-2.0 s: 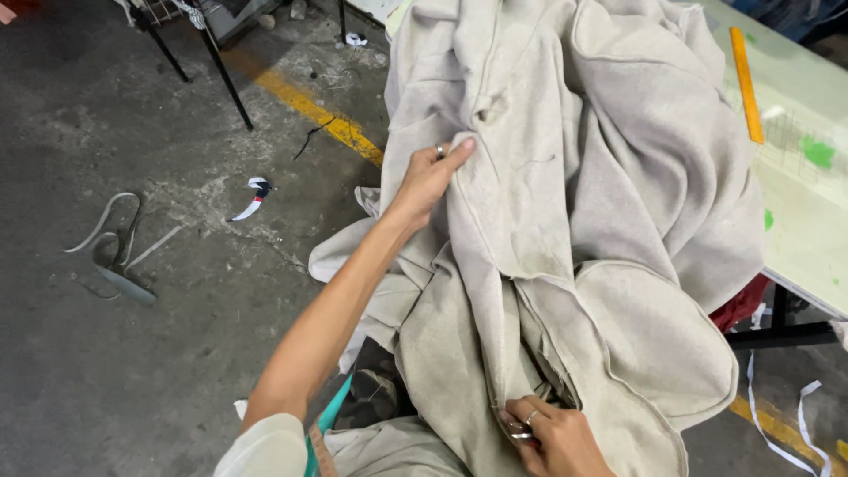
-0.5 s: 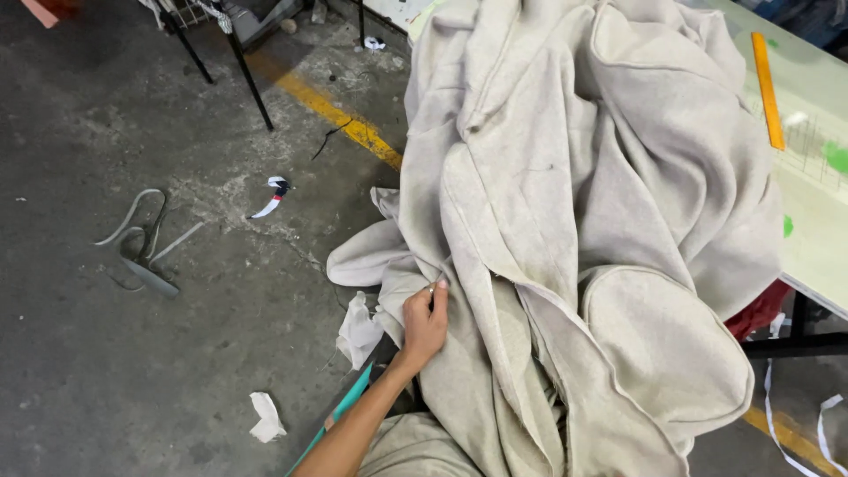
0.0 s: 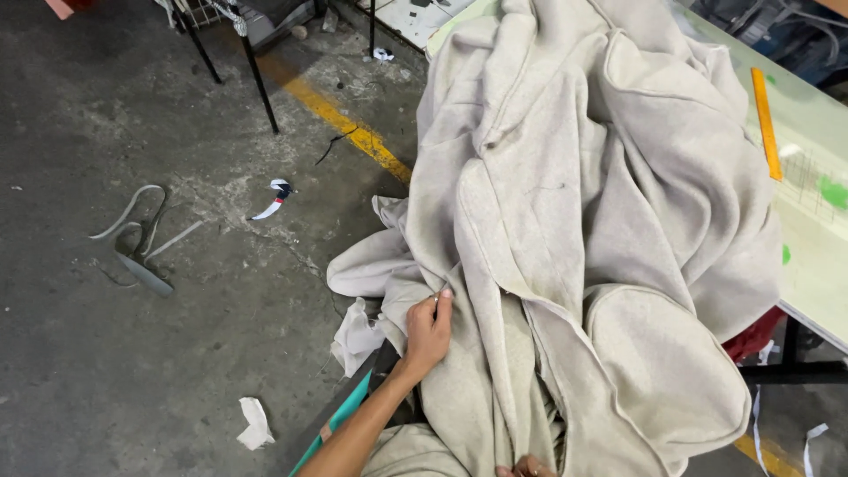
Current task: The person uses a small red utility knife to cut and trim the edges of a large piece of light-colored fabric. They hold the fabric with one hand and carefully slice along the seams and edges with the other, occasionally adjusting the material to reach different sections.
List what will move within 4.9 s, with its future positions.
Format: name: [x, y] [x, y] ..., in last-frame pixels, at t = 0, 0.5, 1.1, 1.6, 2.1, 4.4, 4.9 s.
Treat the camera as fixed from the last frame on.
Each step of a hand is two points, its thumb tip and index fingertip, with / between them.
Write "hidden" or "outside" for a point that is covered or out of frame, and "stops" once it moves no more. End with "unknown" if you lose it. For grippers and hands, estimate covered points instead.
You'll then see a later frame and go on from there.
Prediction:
large light beige fabric cover: [570, 245] [572, 249] [573, 250] [583, 259] [574, 257] [581, 250] [581, 250]
left hand: [446, 292]/[443, 322] [448, 293]/[442, 323] [450, 291]/[452, 322] [457, 290]/[456, 322] [458, 291]/[446, 320] outside unknown

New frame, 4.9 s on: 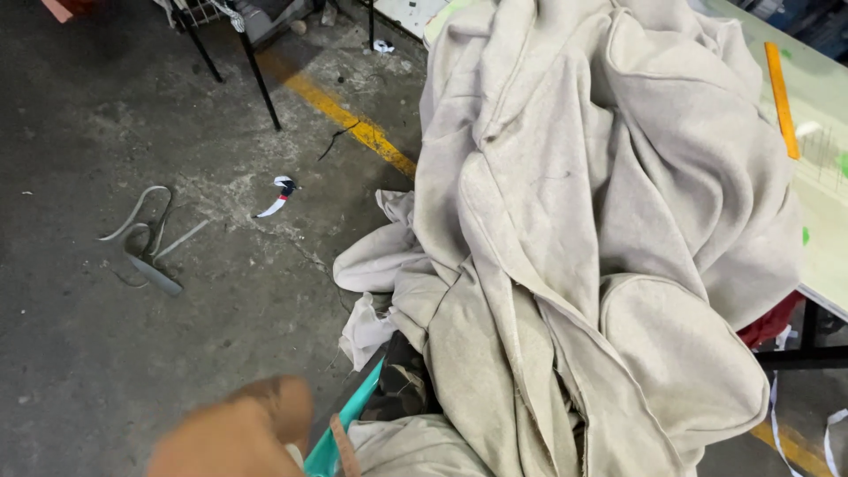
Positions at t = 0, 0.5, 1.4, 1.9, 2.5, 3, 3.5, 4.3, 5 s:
large light beige fabric cover: [580, 236] [580, 236] [578, 252] [569, 283] [572, 283] [569, 262] [557, 257] [540, 247] [542, 249]
small red utility knife: hidden outside [513, 463] hidden hidden [585, 370] [536, 344] [492, 279] [495, 273]

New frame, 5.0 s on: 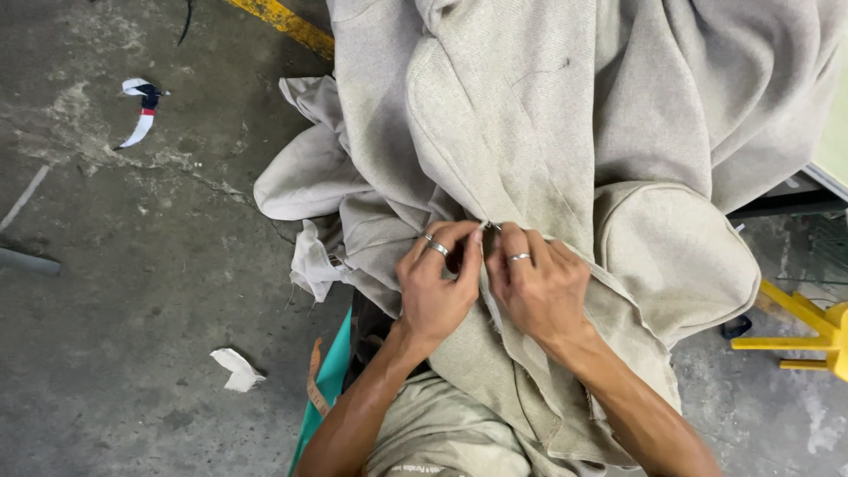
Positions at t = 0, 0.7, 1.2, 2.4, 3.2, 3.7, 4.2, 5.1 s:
large light beige fabric cover: [550, 179] [603, 159] [623, 108] [613, 113] [614, 107] [613, 109] [614, 113] [610, 106]
small red utility knife: [496, 229] [598, 202] [555, 164] [587, 195] [550, 148] [549, 146] [567, 200] [548, 148]
left hand: [478, 228]/[482, 225] [542, 187]/[547, 178] [544, 157]/[553, 152] [534, 171]/[537, 165] [540, 149]/[552, 134] [534, 151]/[546, 134] [544, 169]/[531, 153] [538, 143]/[554, 128]
right hand: [504, 240]/[503, 228] [581, 193]/[592, 175] [553, 181]/[562, 160] [578, 197]/[576, 176] [551, 156]/[561, 141] [555, 157]/[561, 143] [551, 189]/[545, 177] [549, 164]/[555, 142]

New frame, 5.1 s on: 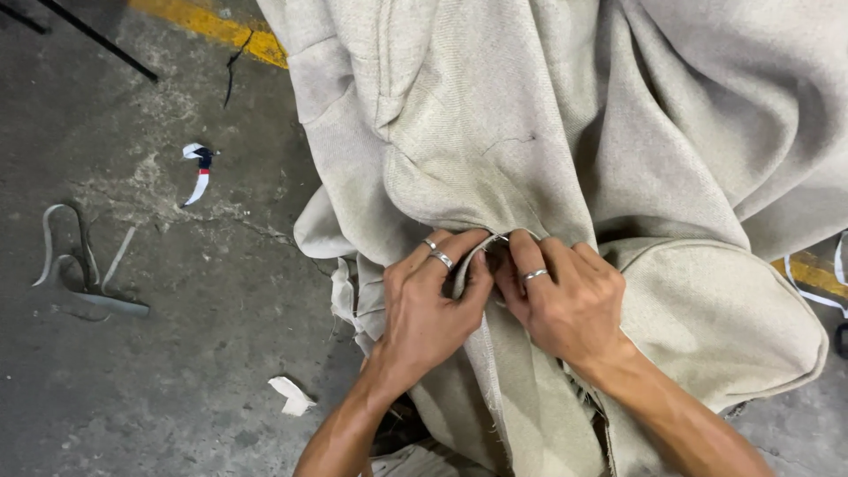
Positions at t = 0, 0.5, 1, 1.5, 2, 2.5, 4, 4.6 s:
large light beige fabric cover: [563, 199] [553, 199] [557, 201] [564, 195] [558, 194] [555, 197] [545, 190] [546, 197]
small red utility knife: [505, 241] [505, 241] [540, 290] [506, 244] [509, 229] [520, 265] [511, 220] [536, 255]
left hand: [481, 249]/[494, 234] [477, 251]/[491, 236] [457, 270]/[463, 267] [484, 231]/[492, 217] [491, 235]/[500, 222] [495, 268]/[487, 253] [480, 228]/[492, 215] [473, 243]/[475, 228]
right hand: [506, 258]/[513, 233] [510, 250]/[515, 232] [512, 267]/[515, 262] [509, 254]/[519, 235] [518, 238]/[519, 219] [509, 257]/[512, 228] [518, 233]/[523, 214] [516, 230]/[512, 223]

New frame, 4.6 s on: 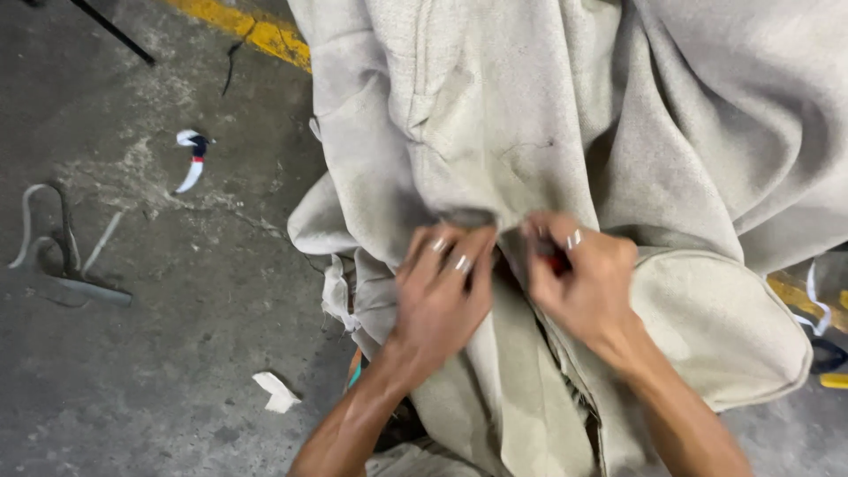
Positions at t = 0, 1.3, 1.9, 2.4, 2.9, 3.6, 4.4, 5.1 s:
large light beige fabric cover: [563, 201] [659, 183] [669, 168] [667, 166] [668, 172] [646, 178] [648, 177] [642, 190]
small red utility knife: [550, 258] [631, 269] [657, 246] [624, 215] [625, 217] [631, 236] [602, 212] [627, 274]
left hand: [489, 243]/[493, 229] [601, 248]/[589, 234] [624, 219]/[633, 212] [615, 207]/[638, 201] [615, 215]/[637, 213] [600, 203]/[610, 197] [601, 205]/[618, 203] [577, 205]/[592, 194]
right hand: [531, 233]/[527, 226] [598, 242]/[595, 240] [628, 225]/[623, 217] [618, 226]/[634, 207] [622, 225]/[635, 210] [611, 225]/[620, 211] [605, 230]/[614, 211] [619, 275]/[630, 259]

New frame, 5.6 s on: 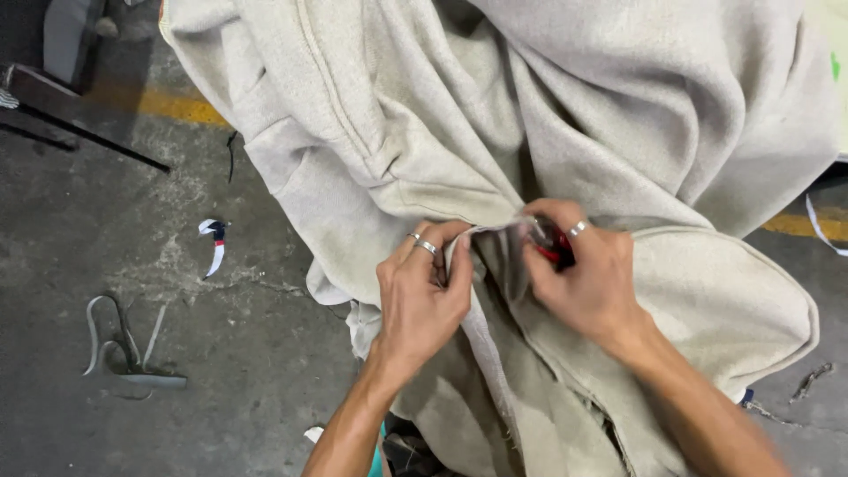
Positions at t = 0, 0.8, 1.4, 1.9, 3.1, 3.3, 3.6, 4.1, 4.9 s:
large light beige fabric cover: [533, 196] [521, 194] [520, 195] [521, 199] [519, 196] [518, 196] [515, 195] [513, 202] [511, 194]
small red utility knife: [546, 242] [494, 225] [498, 226] [522, 260] [491, 217] [498, 227] [487, 217] [496, 237] [526, 234]
left hand: [463, 237]/[470, 230] [466, 229]/[477, 219] [473, 231]/[484, 225] [488, 243]/[477, 230] [463, 226]/[479, 212] [451, 219]/[466, 198] [456, 232]/[471, 211] [456, 237]/[471, 220] [453, 230]/[447, 215]
right hand: [523, 241]/[524, 213] [504, 240]/[507, 222] [506, 241]/[510, 223] [499, 255]/[496, 228] [497, 235]/[503, 216] [505, 243]/[511, 228] [493, 234]/[500, 214] [500, 250]/[505, 233] [502, 232]/[493, 206]

